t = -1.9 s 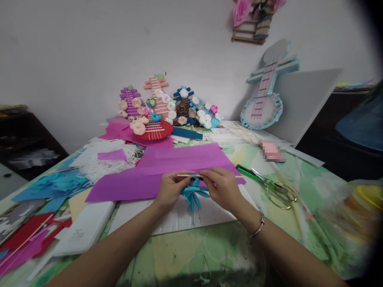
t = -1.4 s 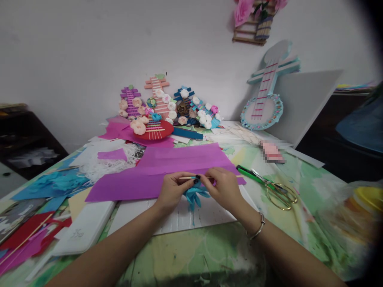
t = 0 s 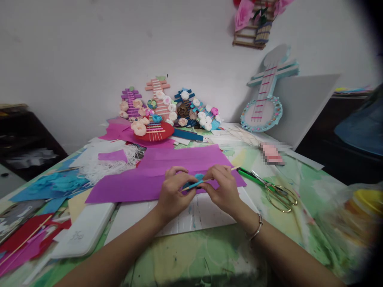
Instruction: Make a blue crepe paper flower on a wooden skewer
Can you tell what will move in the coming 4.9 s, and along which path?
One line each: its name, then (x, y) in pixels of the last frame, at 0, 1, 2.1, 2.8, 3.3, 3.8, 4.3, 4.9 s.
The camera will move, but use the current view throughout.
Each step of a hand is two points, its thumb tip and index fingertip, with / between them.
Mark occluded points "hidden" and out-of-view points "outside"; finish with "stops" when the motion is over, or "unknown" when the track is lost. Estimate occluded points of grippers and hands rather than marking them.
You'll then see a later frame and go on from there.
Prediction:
blue crepe paper flower: (196, 182) (196, 193) (196, 196) (196, 198) (197, 199) (196, 201) (197, 201) (196, 198)
wooden skewer: (208, 178) (206, 179) (208, 181) (205, 181) (205, 184) (204, 186) (203, 186) (201, 179)
left hand: (195, 186)/(199, 183) (195, 185)/(198, 186) (194, 185)/(197, 185) (197, 185)/(198, 187) (199, 189)/(197, 189) (197, 193)/(197, 194) (196, 192)/(195, 195) (196, 192)/(192, 191)
right hand: (201, 181)/(206, 183) (202, 180)/(204, 181) (201, 180)/(203, 181) (200, 180)/(203, 182) (201, 181)/(205, 184) (199, 183)/(202, 186) (200, 182)/(203, 185) (208, 170)/(210, 161)

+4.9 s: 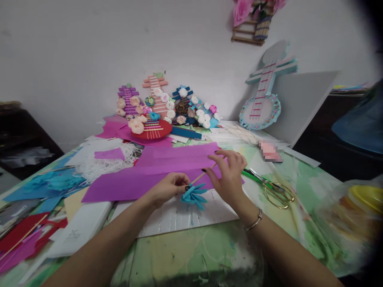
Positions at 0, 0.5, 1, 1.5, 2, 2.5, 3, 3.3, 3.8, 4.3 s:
blue crepe paper flower: (194, 195) (195, 197) (194, 197) (195, 198) (196, 201) (194, 201) (196, 191) (195, 185) stops
wooden skewer: (199, 177) (201, 176) (200, 177) (200, 177) (202, 177) (199, 180) (195, 167) (194, 162) (196, 165) (195, 166)
left hand: (194, 190)/(191, 189) (194, 191)/(191, 190) (193, 194)/(190, 191) (192, 195)/(189, 191) (191, 198)/(190, 196) (188, 199)/(188, 196) (190, 192)/(188, 186) (191, 187)/(188, 182) stops
right hand: (206, 167)/(208, 159) (209, 166)/(211, 156) (208, 168)/(207, 159) (207, 168)/(211, 153) (208, 167)/(214, 150) (208, 167)/(208, 157) (196, 180)/(196, 167) (194, 188)/(193, 177) (192, 190)/(192, 180) (193, 190)/(192, 181)

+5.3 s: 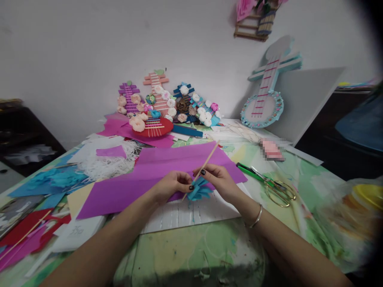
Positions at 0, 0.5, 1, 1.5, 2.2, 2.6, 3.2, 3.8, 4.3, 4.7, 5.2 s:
blue crepe paper flower: (198, 189) (200, 190) (201, 189) (199, 185) (198, 190) (200, 185) (195, 180) (194, 181) (194, 180) (199, 186) (201, 184)
wooden skewer: (201, 170) (202, 173) (232, 157) (209, 169) (205, 175) (205, 173) (205, 173) (209, 175) (209, 173) (210, 172) (206, 174)
left hand: (196, 189)/(191, 187) (198, 189)/(193, 189) (197, 189)/(193, 188) (195, 184)/(193, 180) (198, 185)/(197, 177) (198, 184)/(192, 178) (195, 177)/(190, 175) (194, 175)/(188, 173) (193, 174)/(188, 171) (197, 183)/(192, 178) (197, 183)/(192, 176)
right hand: (202, 172)/(196, 172) (203, 170)/(202, 169) (227, 152)/(227, 154) (202, 178)/(203, 173) (196, 181)/(201, 181) (197, 178)/(204, 178) (197, 175)/(198, 174) (198, 180)/(199, 172) (198, 178)/(202, 174) (197, 181)/(202, 175) (196, 179)/(201, 178)

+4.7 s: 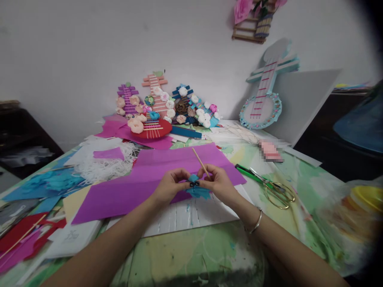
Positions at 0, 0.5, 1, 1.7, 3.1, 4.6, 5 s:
wooden skewer: (208, 175) (205, 177) (204, 176) (205, 177) (197, 169) (202, 171) (202, 172)
left hand: (195, 185)/(190, 180) (195, 186)/(191, 178) (195, 189)/(193, 179) (195, 189)/(193, 178) (191, 176)/(191, 173) stops
right hand: (195, 183)/(200, 177) (194, 181)/(199, 180) (195, 183)/(201, 182) (195, 183)/(202, 180) (207, 173)/(203, 173) (209, 169)/(201, 170) (210, 168)/(204, 171)

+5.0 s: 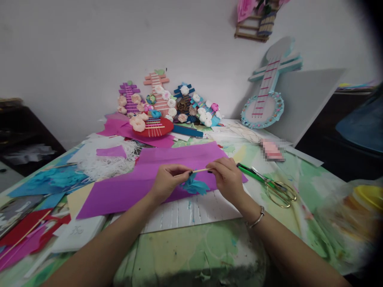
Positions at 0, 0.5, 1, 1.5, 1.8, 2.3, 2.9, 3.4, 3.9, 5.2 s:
blue crepe paper flower: (194, 185) (196, 185) (197, 182) (197, 175) stops
left hand: (192, 173)/(192, 171) (193, 175)/(194, 170) (195, 176)/(193, 168) (193, 174)/(191, 169) (195, 177)/(195, 171) (194, 177)/(194, 175) (194, 180)/(196, 180) (195, 180)/(200, 178) (197, 180)/(201, 179) (195, 183)/(199, 175)
right hand: (212, 166)/(206, 169) (212, 165)/(208, 169) (205, 170)/(206, 172) (205, 170)/(206, 172) (200, 174)/(205, 178) (199, 174)/(205, 177) (200, 176)/(206, 178) stops

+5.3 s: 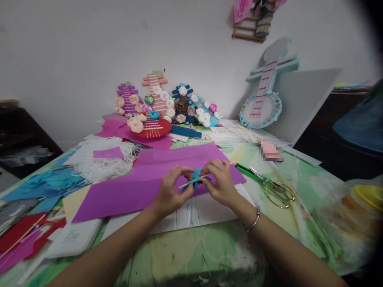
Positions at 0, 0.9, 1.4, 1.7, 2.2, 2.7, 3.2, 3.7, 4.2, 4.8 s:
blue crepe paper flower: (196, 178) (195, 186) (196, 183) (196, 184) (196, 183) (196, 184) (195, 184) (195, 182) (195, 184) (194, 181)

